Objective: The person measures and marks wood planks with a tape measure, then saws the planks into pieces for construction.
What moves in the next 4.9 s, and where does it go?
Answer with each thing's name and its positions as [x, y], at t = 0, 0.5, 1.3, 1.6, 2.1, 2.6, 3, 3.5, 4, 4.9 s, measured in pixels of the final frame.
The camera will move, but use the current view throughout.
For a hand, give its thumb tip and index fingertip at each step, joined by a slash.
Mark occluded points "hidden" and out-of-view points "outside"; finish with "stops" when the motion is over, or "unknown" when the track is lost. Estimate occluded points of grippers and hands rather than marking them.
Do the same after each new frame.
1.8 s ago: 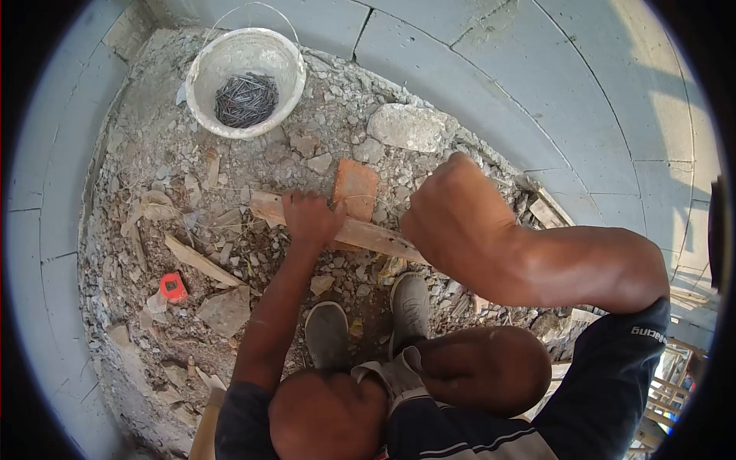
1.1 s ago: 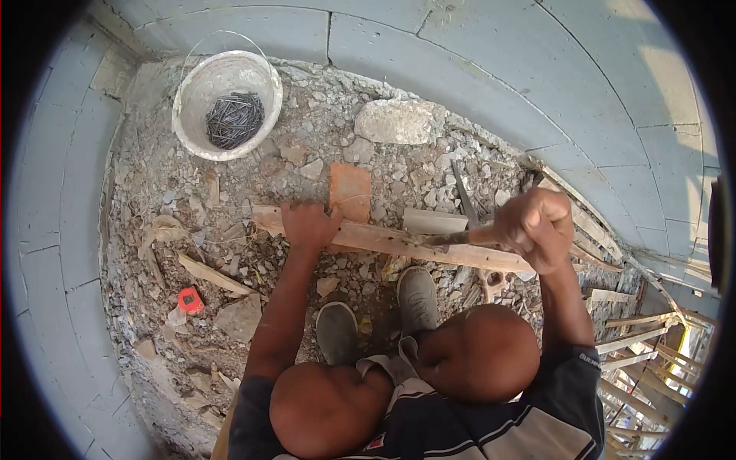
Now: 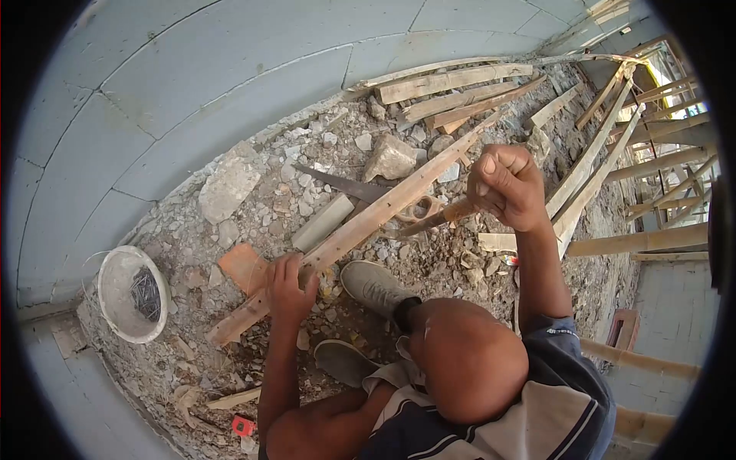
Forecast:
long tapered wooden plank with nail holes: [362, 227] [332, 215] [354, 201] [368, 188] [355, 197] [319, 232] [279, 264] [284, 244] [256, 249] [258, 273]
claw hammer with wooden handle: [443, 216] [480, 227] stops
left hand: [313, 276]/[295, 256] [268, 278]/[254, 250] [283, 278]/[264, 254] [279, 279]/[263, 255] [276, 278]/[259, 255] [309, 285]/[284, 258] [231, 311]/[223, 298] [285, 384]/[262, 383] [471, 373]/[461, 374] [408, 406]/[403, 404]
right hand: [483, 155]/[485, 188] [435, 217]/[441, 200] [409, 215]/[418, 208] [410, 214]/[417, 207] [411, 219]/[413, 214] [358, 255]/[367, 254] [309, 290]/[307, 277] [335, 236]/[321, 213] [293, 227]/[292, 212] [272, 298]/[253, 315]

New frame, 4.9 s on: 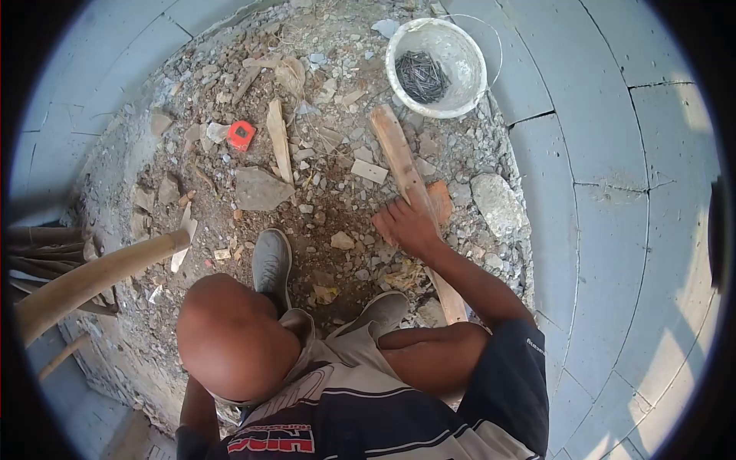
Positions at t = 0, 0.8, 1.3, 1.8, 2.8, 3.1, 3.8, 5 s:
long tapered wooden plank with nail holes: [425, 215] [425, 215] [425, 215] [425, 215] [370, 228] [385, 251] hidden [370, 213]
orange clay brick: [420, 212] [286, 329] [261, 323] hidden hidden hidden hidden hidden
left hand: [253, 332]/[251, 323] [234, 214]/[235, 199] [245, 204]/[251, 185] [249, 205]/[255, 188] [276, 173]/[285, 151] [264, 152]/[265, 134] [177, 345]/[438, 75] [296, 224]/[323, 189]
right hand: [397, 230]/[386, 206] [298, 320]/[315, 339] [272, 330]/[280, 318] [259, 306]/[263, 303] [373, 265]/[395, 237] [390, 295]/[411, 269] unknown

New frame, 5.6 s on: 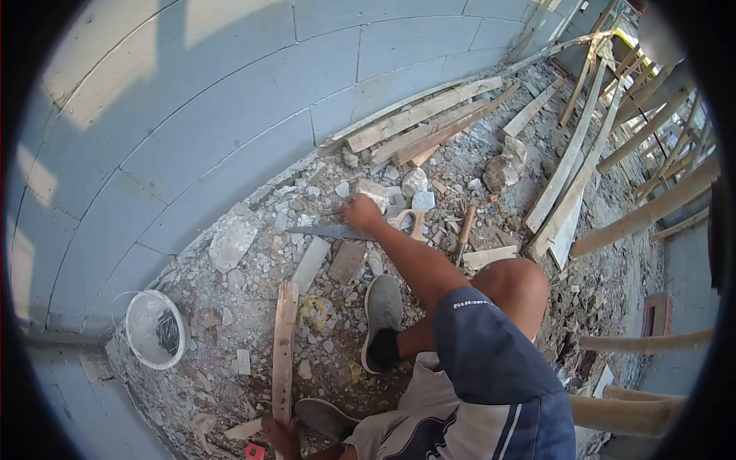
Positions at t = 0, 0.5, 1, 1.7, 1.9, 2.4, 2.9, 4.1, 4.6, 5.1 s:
long tapered wooden plank with nail holes: [283, 374] [282, 374] [274, 378] [287, 383] [289, 389] [275, 397] [280, 397] [282, 410] [292, 393] [292, 393]
large whitish concrete chunk: [232, 239] [232, 239] [232, 239] [232, 239] [232, 239] [232, 239] [235, 249] [253, 338] stops
left hand: [297, 422]/[271, 413] [292, 422]/[273, 414] [294, 426]/[271, 408] [294, 431]/[271, 415] [293, 431]/[269, 419] [279, 445]/[254, 434] [271, 443]/[243, 431] [278, 411]/[253, 412] [253, 444]/[241, 453] [239, 456]/[232, 458]
right hand: [342, 203]/[350, 206] [469, 175]/[477, 163] [398, 147]/[399, 129] [384, 159]/[387, 137] [393, 180]/[387, 156] [286, 252]/[273, 231] [254, 240]/[246, 211] [319, 312]/[323, 306] [294, 357]/[295, 349] [269, 409]/[261, 403]

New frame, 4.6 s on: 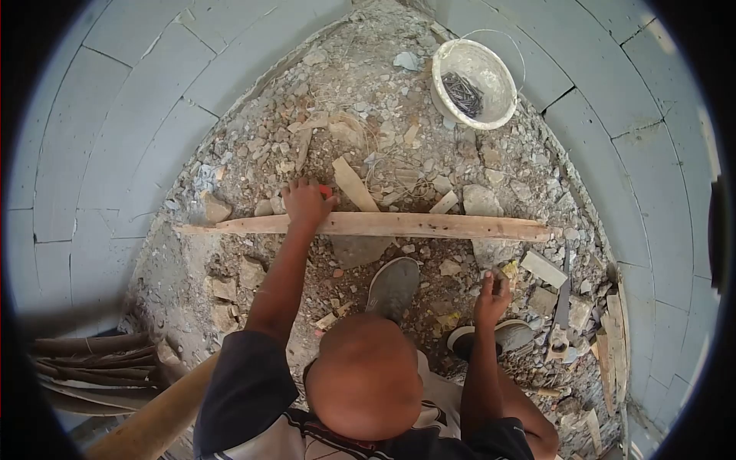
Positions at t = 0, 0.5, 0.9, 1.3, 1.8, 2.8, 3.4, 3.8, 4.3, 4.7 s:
red tape measure: [322, 192] [314, 183] [407, 261] [419, 268] [278, 228] [281, 227] [263, 228] stops
left hand: [337, 200]/[315, 181] [320, 183]/[309, 171] [406, 246]/[405, 246] [437, 288]/[430, 256] [292, 225]/[277, 225] [296, 223]/[281, 223] [275, 228]/[261, 225] stops
right hand: [489, 274]/[491, 271] [443, 255]/[449, 244] [405, 268]/[416, 244] [442, 276]/[442, 277] [551, 234]/[548, 237] [549, 236]/[546, 240] stops

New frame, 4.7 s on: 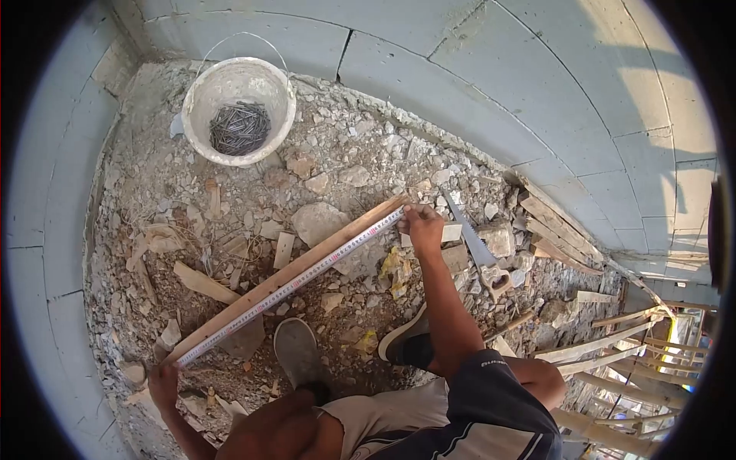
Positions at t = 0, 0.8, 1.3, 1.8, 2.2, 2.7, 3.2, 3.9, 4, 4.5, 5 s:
long tapered wooden plank with nail holes: [274, 283] [284, 290] [244, 308] [239, 300] [259, 348] [299, 270] [233, 318] [280, 281] stops
red tape measure: [168, 367] [356, 290] stops
hand saw with wooden handle: [477, 247] [477, 247] [477, 247] [477, 247] [472, 244] [528, 242] [403, 258] [388, 243] [389, 243] [411, 266] [397, 244]
left hand: [173, 366]/[163, 370] [305, 310]/[288, 274] [248, 326]/[232, 306] [258, 309]/[237, 282] [270, 342]/[260, 299] [348, 241]/[333, 222] [353, 217]/[336, 221] [357, 222]/[340, 222] [355, 223]/[339, 224] [354, 225]/[339, 221] [355, 242]/[340, 214]
right hand: [407, 207]/[406, 209] [404, 292]/[399, 288] [498, 318]/[501, 299] [499, 311]/[501, 297] [484, 295]/[488, 280] [516, 308]/[517, 300] [414, 300]/[417, 295] [411, 293]/[415, 274] [411, 291]/[415, 273] [433, 308]/[435, 292] [425, 290]/[426, 274]

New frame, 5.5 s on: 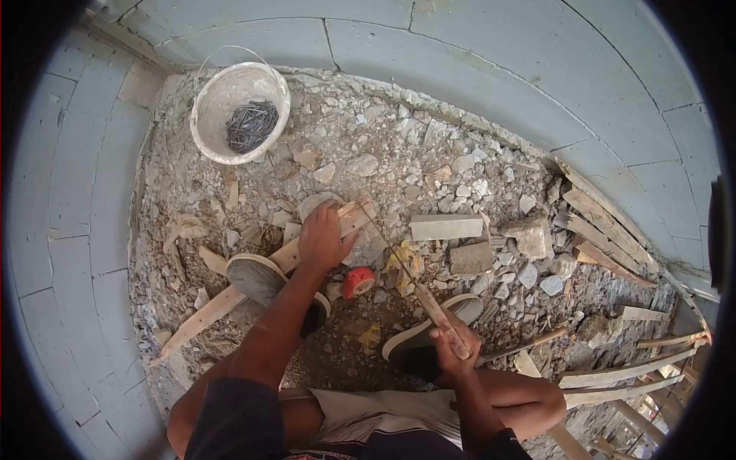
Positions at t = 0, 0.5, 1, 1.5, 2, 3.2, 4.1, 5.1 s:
long tapered wooden plank with nail holes: [279, 261] [283, 259] [279, 261] [280, 260] [277, 261] [281, 258] [284, 256] [340, 223]
hand saw with wooden handle: [406, 270] [398, 266] [400, 255] [374, 230] [360, 204] [395, 256] [375, 229] [390, 241]
right hand: [428, 322]/[437, 301] [417, 312]/[424, 292] [414, 300]/[421, 280] [393, 281]/[400, 262] [384, 258]/[392, 240] [411, 299]/[418, 279] [402, 280]/[408, 262] [405, 296]/[408, 281]

